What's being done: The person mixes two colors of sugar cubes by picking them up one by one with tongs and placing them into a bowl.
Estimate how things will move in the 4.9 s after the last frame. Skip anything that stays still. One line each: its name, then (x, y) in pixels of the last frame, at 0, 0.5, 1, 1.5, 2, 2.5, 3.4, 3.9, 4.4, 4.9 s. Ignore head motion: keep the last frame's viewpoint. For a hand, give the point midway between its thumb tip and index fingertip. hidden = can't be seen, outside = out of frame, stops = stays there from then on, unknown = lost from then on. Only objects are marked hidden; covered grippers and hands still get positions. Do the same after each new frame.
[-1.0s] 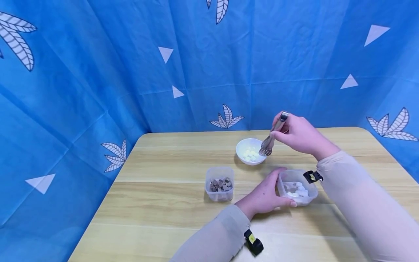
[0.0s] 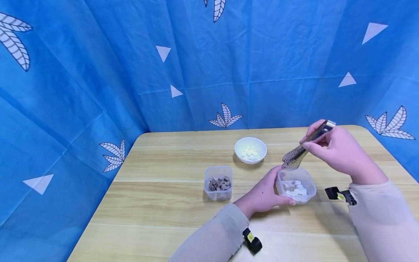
metal tongs: (308, 144) (302, 168) (307, 158) (311, 158) (304, 165) (312, 160) (282, 124) (276, 124) (288, 130) (307, 157)
white sugar cube: hidden hidden hidden hidden hidden (289, 181) (264, 142) hidden hidden hidden
right hand: (302, 143) (297, 166) (301, 158) (306, 158) (300, 164) (307, 159) (278, 120) (271, 121) (284, 127) (303, 156)

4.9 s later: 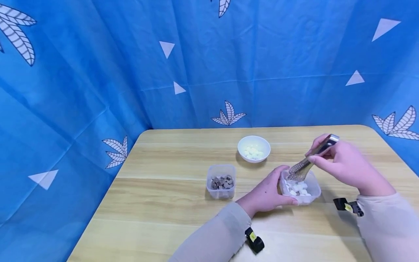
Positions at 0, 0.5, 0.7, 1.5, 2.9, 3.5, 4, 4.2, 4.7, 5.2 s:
metal tongs: (312, 157) (305, 164) (305, 165) (309, 165) (282, 119) (284, 121) (299, 129) (310, 137) (315, 160) (309, 166)
white sugar cube: hidden hidden hidden (293, 183) (264, 137) hidden hidden hidden hidden hidden
right hand: (308, 155) (301, 163) (300, 164) (304, 166) (278, 116) (280, 118) (294, 126) (306, 134) (309, 159) (303, 166)

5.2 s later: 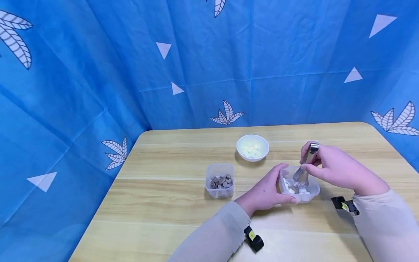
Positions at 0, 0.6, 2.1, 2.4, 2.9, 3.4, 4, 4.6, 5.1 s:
metal tongs: (306, 164) (305, 161) (277, 120) (278, 121) (286, 123) (312, 143) (308, 164) stops
right hand: (300, 164) (300, 160) (273, 116) (274, 117) (283, 119) (308, 140) (303, 164) stops

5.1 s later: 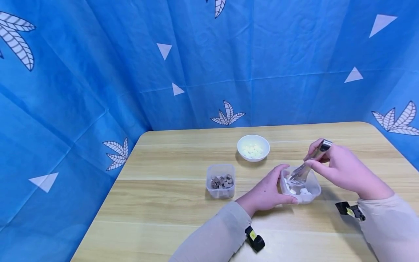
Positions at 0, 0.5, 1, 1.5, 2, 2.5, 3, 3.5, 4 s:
metal tongs: (310, 162) (314, 144) (276, 120) (271, 124) (279, 124) (317, 145) (298, 162) (302, 161) (317, 154)
white sugar cube: (290, 181) (287, 165) hidden hidden hidden hidden hidden hidden hidden
right hand: (306, 162) (309, 142) (273, 117) (267, 119) (275, 119) (312, 142) (292, 162) (298, 159) (312, 152)

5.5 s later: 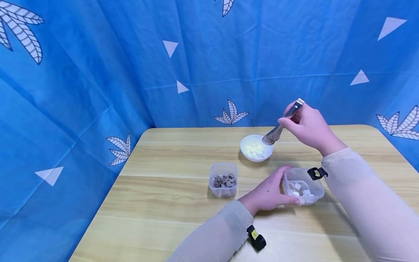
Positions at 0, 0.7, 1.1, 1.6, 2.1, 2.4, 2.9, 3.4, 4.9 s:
metal tongs: (283, 122) (318, 157) (313, 164) (312, 164) (319, 141) (308, 130) (293, 134) (318, 136) (303, 165)
right hand: (280, 118) (314, 152) (308, 162) (308, 162) (318, 137) (306, 127) (293, 131) (315, 133) (299, 166)

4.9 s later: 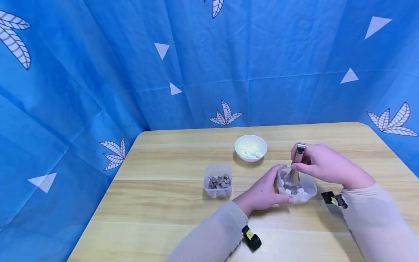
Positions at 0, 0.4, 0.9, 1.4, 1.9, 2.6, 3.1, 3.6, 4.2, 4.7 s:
metal tongs: (295, 164) (308, 157) (290, 128) (276, 124) (289, 133) (295, 162) (293, 166) (309, 156) (303, 137) (267, 128)
white sugar cube: hidden hidden hidden hidden hidden hidden hidden (288, 175) (274, 153) hidden
right hand: (291, 165) (304, 155) (286, 126) (272, 121) (286, 130) (290, 161) (287, 168) (303, 156) (299, 134) (264, 124)

